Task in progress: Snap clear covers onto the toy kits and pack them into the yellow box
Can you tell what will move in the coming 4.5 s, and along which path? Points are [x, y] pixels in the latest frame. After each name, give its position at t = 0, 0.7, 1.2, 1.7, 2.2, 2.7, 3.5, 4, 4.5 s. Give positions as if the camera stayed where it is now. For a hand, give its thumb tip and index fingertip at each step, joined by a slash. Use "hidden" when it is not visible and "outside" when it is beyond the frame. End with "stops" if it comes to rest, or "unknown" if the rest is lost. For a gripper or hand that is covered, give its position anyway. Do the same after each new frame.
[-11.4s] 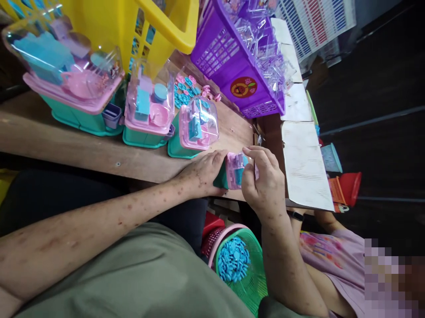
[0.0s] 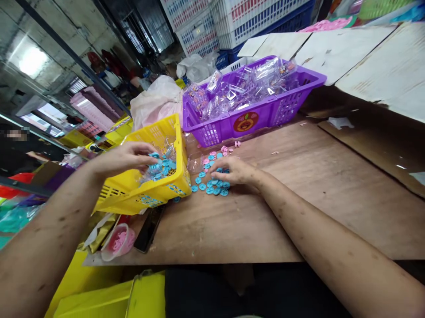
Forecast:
small blue plastic disc: [154, 155] [198, 207] [194, 219] [190, 217] [187, 218] stops
left hand: [158, 164]/[156, 161] [202, 218]/[203, 202] [196, 221]/[199, 216] [190, 218]/[193, 213] stops
right hand: [210, 176]/[208, 176] [212, 205]/[209, 205] [219, 183]/[220, 178] [219, 194]/[223, 190] [219, 191]/[220, 192] [220, 191]/[223, 192] [223, 199]/[223, 195] [217, 212]/[211, 201] [200, 194]/[204, 188]

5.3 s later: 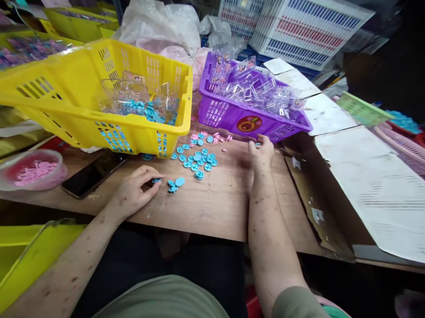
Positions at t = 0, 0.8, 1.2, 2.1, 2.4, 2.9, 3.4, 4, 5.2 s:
small blue plastic piece: [257, 145] [267, 149] stops
left hand: [160, 180]/[165, 178] [159, 178]/[165, 173] [177, 166]/[183, 163] [178, 170]/[183, 170] [180, 170]/[182, 172] [179, 169]/[183, 167] [179, 169]/[183, 168] [181, 171]/[183, 171] [170, 185]/[174, 183]
right hand: [247, 141]/[248, 135] [193, 172]/[183, 168] [196, 166]/[189, 166] [183, 184]/[184, 184] [173, 191]/[171, 190] [195, 156]/[199, 157] [194, 164]/[193, 159] [188, 175]/[186, 171] [188, 178]/[192, 173]

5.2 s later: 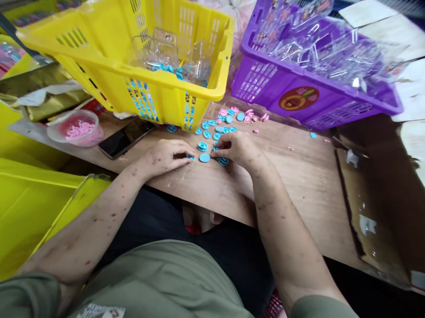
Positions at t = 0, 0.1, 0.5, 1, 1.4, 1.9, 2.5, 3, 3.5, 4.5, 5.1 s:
handful of blue plastic discs: hidden hidden [219, 155] [219, 155] [219, 155] [208, 152] [221, 160] [244, 205] outside hidden hidden
left hand: [191, 160]/[196, 159] [193, 156]/[197, 153] [221, 137]/[224, 137] [218, 141]/[223, 142] [220, 146]/[222, 147] [201, 148]/[204, 147] [200, 161]/[197, 161] [199, 164]/[196, 160] [203, 162]/[199, 157] [194, 155]/[203, 150] [209, 170]/[206, 169]
right hand: [210, 156]/[215, 152] [211, 156]/[214, 151] [237, 121]/[236, 130] [235, 121]/[237, 134] [236, 123]/[236, 134] [211, 152]/[203, 142] [213, 161]/[209, 157] [242, 207]/[236, 197] outside [221, 158]/[217, 141] [165, 91]/[158, 91]

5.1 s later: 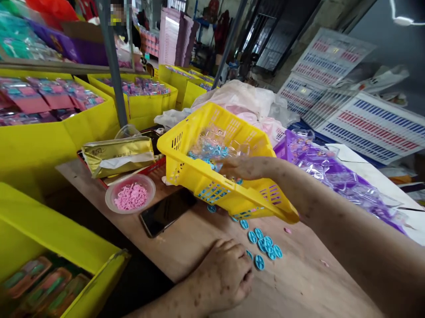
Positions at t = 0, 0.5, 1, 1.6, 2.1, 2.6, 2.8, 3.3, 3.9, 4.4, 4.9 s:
small blue plastic disc: [249, 255] [249, 255] [249, 255] [249, 255] [249, 255] [249, 255] [258, 262] [259, 244] [245, 240] hidden hidden
small bunch of blue plastic discs: hidden hidden [227, 174] [255, 172] [249, 173] [314, 175] [312, 257] [281, 257] [286, 261] [281, 260] [276, 260]
left hand: [252, 281]/[247, 276] [257, 286]/[246, 280] [253, 285]/[247, 284] [247, 278]/[244, 282] [246, 279]/[243, 283] [251, 268]/[257, 270] [262, 265]/[271, 246] [271, 259]/[263, 243] [249, 246]/[255, 238] [254, 254]/[260, 253] [254, 257]/[258, 258]
right hand: [223, 181]/[215, 178] [219, 180]/[216, 172] [226, 184]/[225, 179] [245, 161]/[241, 160] [241, 165]/[240, 166] [319, 170]/[306, 163] [319, 256]/[299, 235] [292, 263]/[271, 241] [290, 269]/[280, 247] [287, 270]/[275, 250] [282, 270]/[268, 250]

